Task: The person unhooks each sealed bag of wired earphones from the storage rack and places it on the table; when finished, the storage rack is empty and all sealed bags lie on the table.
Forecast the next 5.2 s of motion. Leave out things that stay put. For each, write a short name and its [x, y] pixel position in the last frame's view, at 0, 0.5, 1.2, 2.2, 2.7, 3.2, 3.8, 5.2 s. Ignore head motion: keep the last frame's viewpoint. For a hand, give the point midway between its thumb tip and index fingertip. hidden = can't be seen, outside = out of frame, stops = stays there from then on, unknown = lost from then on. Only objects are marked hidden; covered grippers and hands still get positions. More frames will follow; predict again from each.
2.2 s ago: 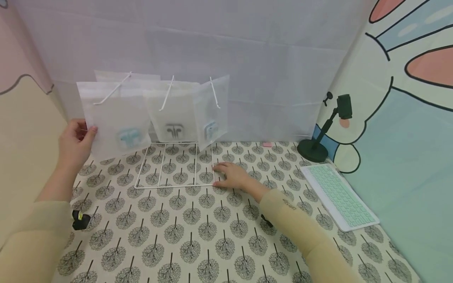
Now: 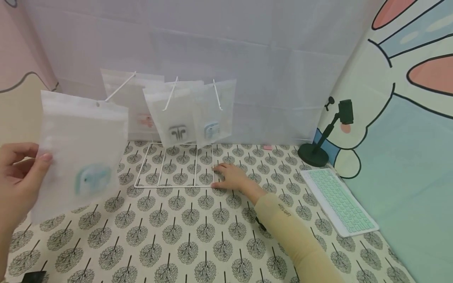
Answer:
translucent bag with teal earphones: [80, 156] [86, 168] [81, 166] [94, 163] [97, 167] [103, 168] stops
left hand: [49, 152] [57, 160] [61, 165] [77, 159] [84, 164] [87, 162] [110, 128] [123, 118]

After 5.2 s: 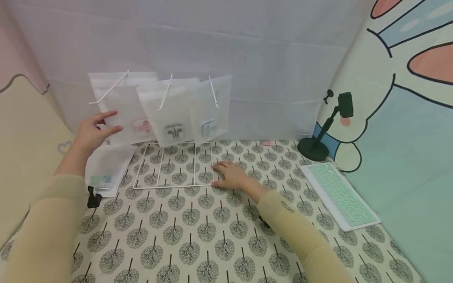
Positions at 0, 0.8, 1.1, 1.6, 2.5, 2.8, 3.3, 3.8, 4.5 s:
translucent bag with pink earphones: [125, 108] [114, 113] [112, 117] [102, 122] [88, 138] [83, 141] [78, 148] [75, 155] [85, 195]
left hand: [118, 119] [102, 127] [100, 130] [86, 138] [62, 147] [56, 152] [50, 155] [43, 165] [55, 198]

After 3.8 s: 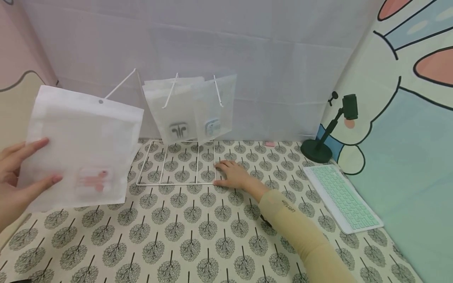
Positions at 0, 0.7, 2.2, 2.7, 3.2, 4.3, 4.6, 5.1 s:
translucent bag with pink earphones: [81, 150] [90, 189] [68, 237] [71, 236] [80, 234] stops
left hand: [51, 159] [61, 192] [37, 240] unknown

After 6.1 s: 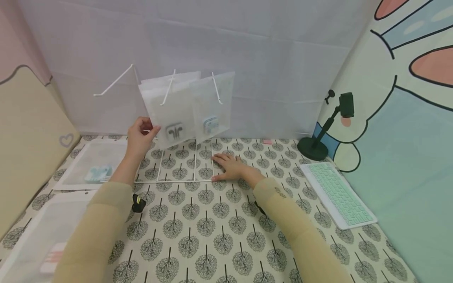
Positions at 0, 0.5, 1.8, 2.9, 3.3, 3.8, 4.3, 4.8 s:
translucent bag with black earphones: hidden [167, 117] [158, 128] [148, 132] [145, 134] [139, 130] [128, 129] [121, 144]

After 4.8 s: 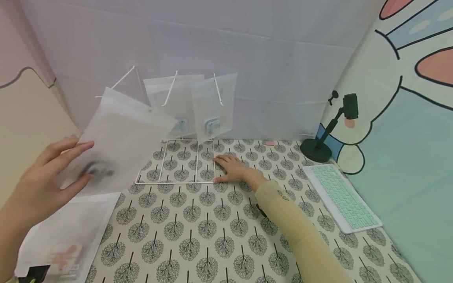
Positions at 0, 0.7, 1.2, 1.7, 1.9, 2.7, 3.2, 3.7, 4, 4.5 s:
translucent bag with black earphones: [121, 145] [106, 186] [117, 211] [135, 225] [137, 229] [136, 235] stops
left hand: [89, 161] [76, 191] [91, 209] [113, 219] [115, 224] [115, 238] [119, 238] [121, 195] [134, 173] [140, 167]

